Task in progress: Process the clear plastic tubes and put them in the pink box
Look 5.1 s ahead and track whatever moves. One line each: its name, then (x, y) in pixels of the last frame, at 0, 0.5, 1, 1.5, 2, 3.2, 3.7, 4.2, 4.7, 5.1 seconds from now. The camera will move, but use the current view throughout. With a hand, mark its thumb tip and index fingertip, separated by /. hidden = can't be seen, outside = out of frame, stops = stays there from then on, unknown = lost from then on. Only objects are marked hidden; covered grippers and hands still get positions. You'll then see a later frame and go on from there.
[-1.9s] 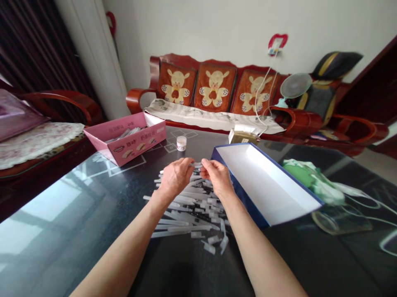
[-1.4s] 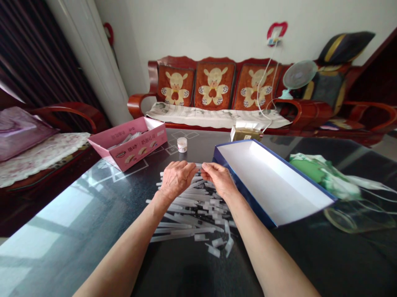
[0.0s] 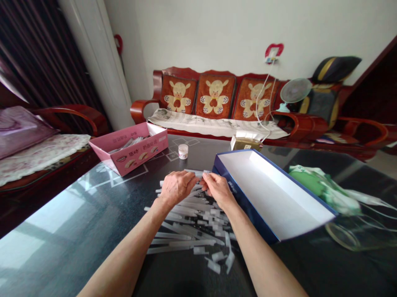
translucent plastic pen tube: (186, 176) (186, 176) (183, 175) (181, 176) (174, 174) (181, 171) (190, 180) (194, 180) (193, 178) (199, 170)
left hand: (197, 179)/(191, 182) (198, 179)/(192, 182) (192, 176)/(190, 176) (195, 178)/(199, 174) (193, 174)/(189, 175) (166, 160)/(170, 160) (198, 177)/(197, 185) (203, 178)/(200, 188) (199, 175)/(199, 184) (182, 174)/(181, 181)
right hand: (203, 173)/(201, 180) (202, 174)/(200, 179) (206, 180)/(203, 178) (200, 178)/(199, 179) (205, 176)/(201, 171) (197, 177)/(192, 179) (204, 171)/(206, 166) (207, 169)/(205, 168) (205, 169)/(203, 166) (209, 164)/(209, 163)

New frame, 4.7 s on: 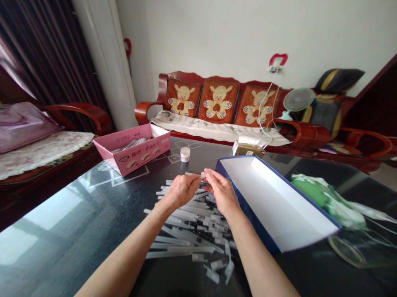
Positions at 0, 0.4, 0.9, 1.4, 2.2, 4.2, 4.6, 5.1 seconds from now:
translucent plastic pen tube: (194, 181) (200, 174) (199, 175) (199, 174) (199, 174) hidden hidden hidden
translucent plastic pen tube: hidden hidden hidden hidden hidden hidden (155, 167) (177, 184)
left hand: (200, 179)/(200, 188) (183, 177)/(181, 184) unknown
right hand: (207, 174)/(205, 170) (211, 168)/(211, 167) (211, 180)/(207, 180) (207, 194)/(201, 193) (228, 197)/(222, 193) (233, 199)/(229, 195) (226, 197)/(223, 191) (200, 184)/(196, 187)

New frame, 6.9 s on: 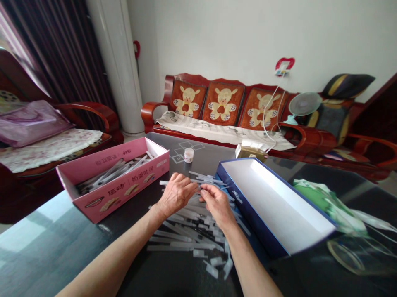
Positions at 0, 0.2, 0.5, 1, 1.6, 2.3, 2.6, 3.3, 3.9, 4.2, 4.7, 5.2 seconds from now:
translucent plastic pen tube: (181, 185) (181, 184) (181, 185) (180, 190) (184, 186) (176, 181) (183, 182) (202, 178) (195, 186) (196, 189) (195, 190) (197, 192)
left hand: (198, 190)/(197, 188) (197, 190)/(196, 188) (197, 190)/(197, 189) (196, 188)/(193, 191) (201, 188)/(200, 187) (195, 183)/(193, 184) (197, 186)/(200, 182) (199, 180)/(196, 181) (202, 187)/(201, 186) (205, 191)/(205, 186) (204, 190)/(201, 190) (205, 190)/(200, 197)
right hand: (201, 189)/(199, 187) (204, 186)/(200, 191) (202, 187)/(200, 188) (205, 190)/(202, 188) (208, 192)/(204, 189) (216, 184)/(215, 180) (211, 188)/(207, 187) (220, 178)/(215, 179) (210, 183)/(210, 179) (213, 181)/(211, 181) stops

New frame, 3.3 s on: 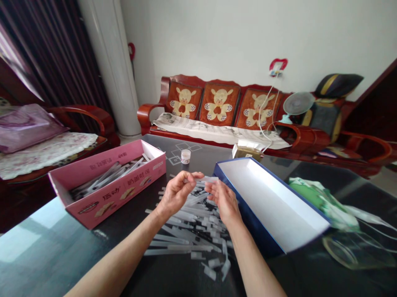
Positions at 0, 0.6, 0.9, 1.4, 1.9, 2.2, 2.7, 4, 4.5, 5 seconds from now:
translucent plastic pen tube: (198, 179) (192, 188) (193, 190) (192, 191) (194, 193) (197, 193) (193, 191) hidden hidden hidden
translucent plastic pen tube: hidden hidden hidden hidden hidden hidden hidden hidden (188, 182) (194, 188)
left hand: (195, 182)/(192, 183) (199, 189)/(198, 187) (202, 192)/(202, 188) (201, 192)/(198, 192) (201, 192)/(198, 198) (201, 188)/(200, 199) (194, 191)/(198, 190) unknown
right hand: (217, 179)/(211, 180) (207, 184)/(206, 180) (209, 183)/(208, 182) (208, 182)/(205, 183) (209, 184)/(207, 183) (225, 177)/(221, 176) (210, 194)/(204, 185) (218, 185)/(213, 181) (213, 182)/(207, 183) (209, 182)/(207, 192)

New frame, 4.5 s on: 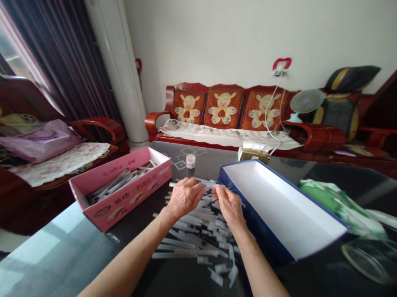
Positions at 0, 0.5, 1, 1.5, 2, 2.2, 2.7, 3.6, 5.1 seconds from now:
translucent plastic pen tube: (192, 186) (199, 192) (193, 193) (189, 194) (185, 194) (182, 193) (185, 186) (205, 182) (203, 198)
left hand: (206, 191)/(204, 188) (207, 195)/(207, 194) (206, 193)/(204, 194) (204, 192)/(203, 193) (204, 193)/(204, 191) (202, 191)/(200, 193) (196, 189)/(202, 185) (200, 183)/(194, 183) (211, 196)/(210, 205)
right hand: (217, 186)/(212, 187) (213, 187)/(212, 196) (210, 191)/(208, 193) (209, 196)/(206, 193) (215, 191)/(213, 193) (216, 190)/(216, 185) (219, 193)/(215, 192) (224, 182)/(221, 181) (217, 186)/(213, 185)

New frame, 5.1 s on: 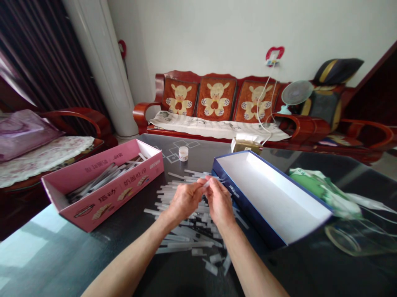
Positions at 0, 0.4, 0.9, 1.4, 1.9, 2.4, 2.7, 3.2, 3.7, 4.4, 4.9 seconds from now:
translucent plastic pen tube: hidden hidden hidden hidden hidden hidden (107, 173) (143, 155) (183, 185) stops
left hand: (205, 187)/(203, 197) (204, 188)/(203, 195) (199, 187)/(198, 195) (194, 187)/(200, 184) (193, 182)/(197, 181) unknown
right hand: (211, 177)/(206, 177) (208, 177)/(205, 179) (227, 171)/(222, 170) (213, 187)/(206, 180) (210, 186)/(205, 182) (211, 184)/(208, 180) (212, 184)/(208, 179) (213, 183)/(209, 177) (206, 183)/(201, 182) stops

